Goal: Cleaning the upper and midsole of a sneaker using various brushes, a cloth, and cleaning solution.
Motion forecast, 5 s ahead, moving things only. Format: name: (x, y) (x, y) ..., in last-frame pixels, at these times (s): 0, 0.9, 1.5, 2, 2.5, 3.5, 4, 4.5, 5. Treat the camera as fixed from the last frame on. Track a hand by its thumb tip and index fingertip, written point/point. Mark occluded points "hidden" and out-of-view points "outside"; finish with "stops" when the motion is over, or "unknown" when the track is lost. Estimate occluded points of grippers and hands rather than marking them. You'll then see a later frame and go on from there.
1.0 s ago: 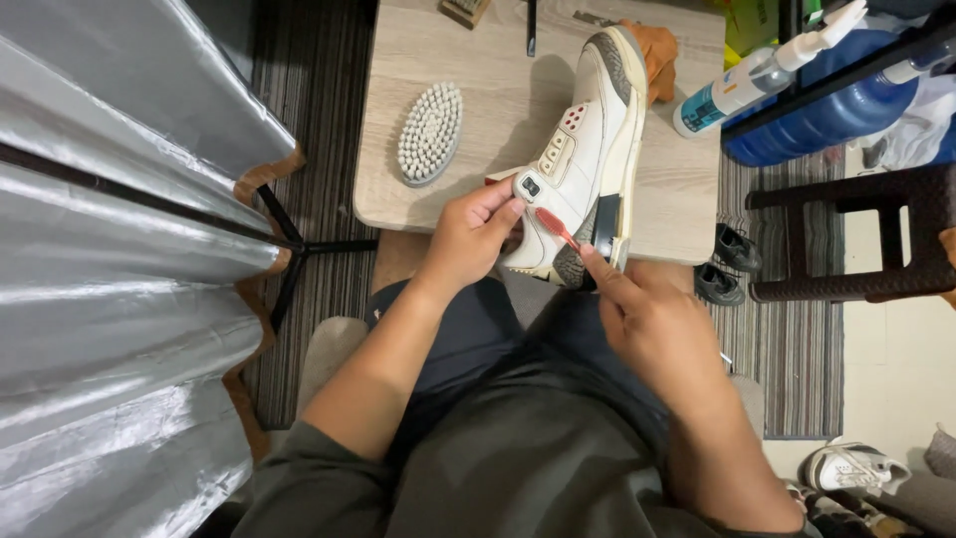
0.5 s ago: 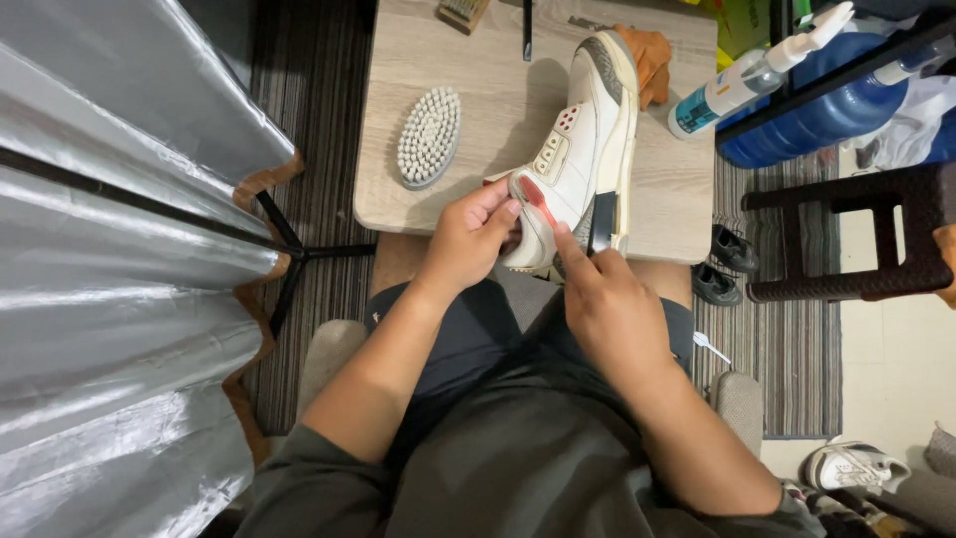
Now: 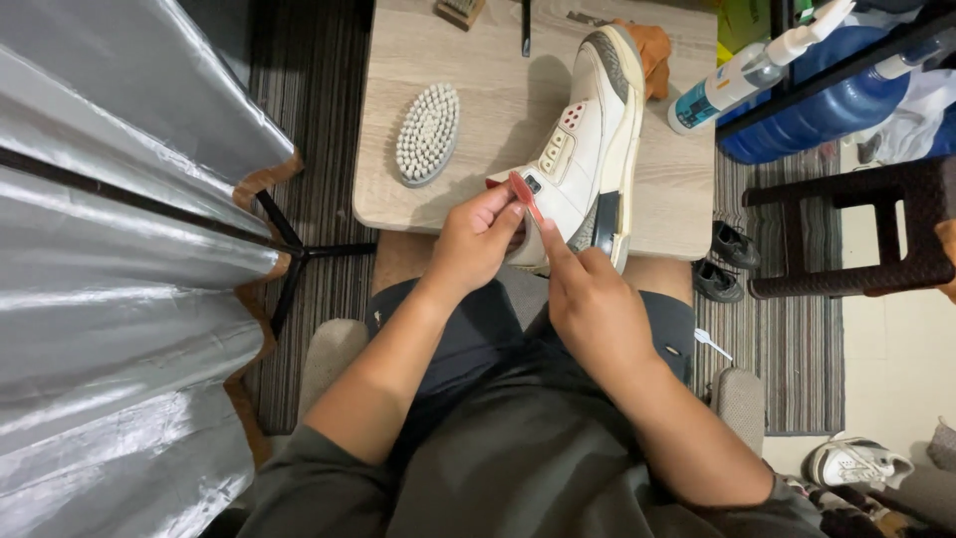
white sneaker with gray trim: (589, 158) (583, 155) (589, 157) (594, 160) (592, 161) (614, 163) (626, 162) (590, 161) (590, 165)
red toothbrush: (538, 215) (546, 222) (543, 214) (548, 222) (576, 242) (631, 241) (620, 222) (614, 220) (605, 239)
left hand: (515, 205)/(522, 168) (516, 201)/(520, 163) (524, 209)/(530, 172) (522, 209)/(529, 176) (527, 210)/(532, 175) (555, 223)/(555, 185) (576, 224)/(572, 185) (537, 223)/(533, 190) (535, 226)/(534, 201)
right hand: (565, 271)/(547, 223) (576, 277)/(554, 232) (568, 269)/(550, 221) (576, 274)/(555, 226) (605, 295)/(584, 251) (673, 284)/(646, 258) (649, 267)/(629, 246) (651, 262)/(628, 239) (640, 279)/(624, 261)

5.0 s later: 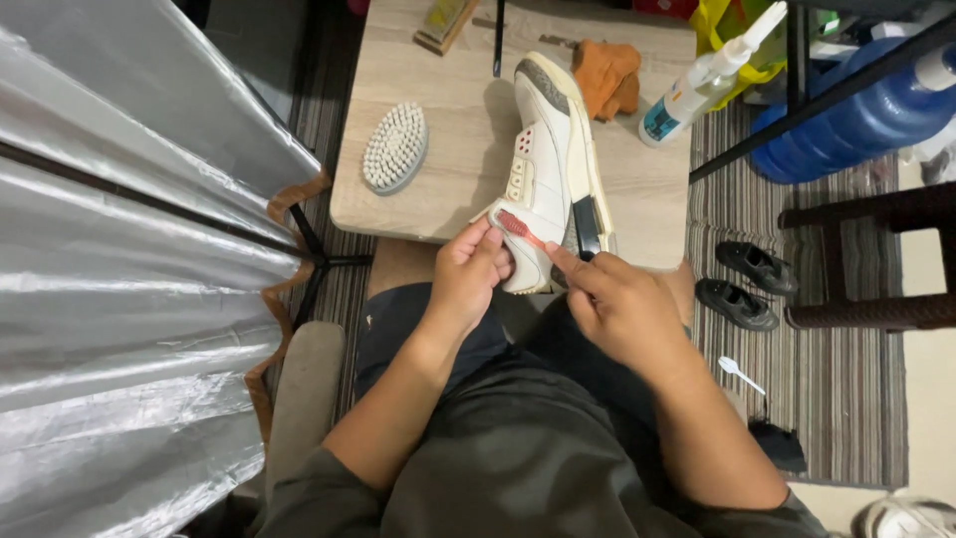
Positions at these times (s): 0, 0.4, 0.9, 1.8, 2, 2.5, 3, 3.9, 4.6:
left hand: (496, 234)/(498, 211) (502, 233)/(504, 208) (500, 234)/(507, 211) (501, 232)/(510, 211) (498, 235)/(507, 215) (502, 234)/(510, 215) (500, 235)/(509, 215) (497, 234)/(506, 214) (505, 240)/(516, 225)
right hand: (573, 283)/(558, 265) (568, 289)/(557, 274) (562, 290)/(544, 262) (584, 300)/(568, 270) (587, 286)/(567, 257) (569, 286)/(551, 252) (583, 284)/(564, 254) (563, 299)/(546, 267) (574, 305)/(559, 255)

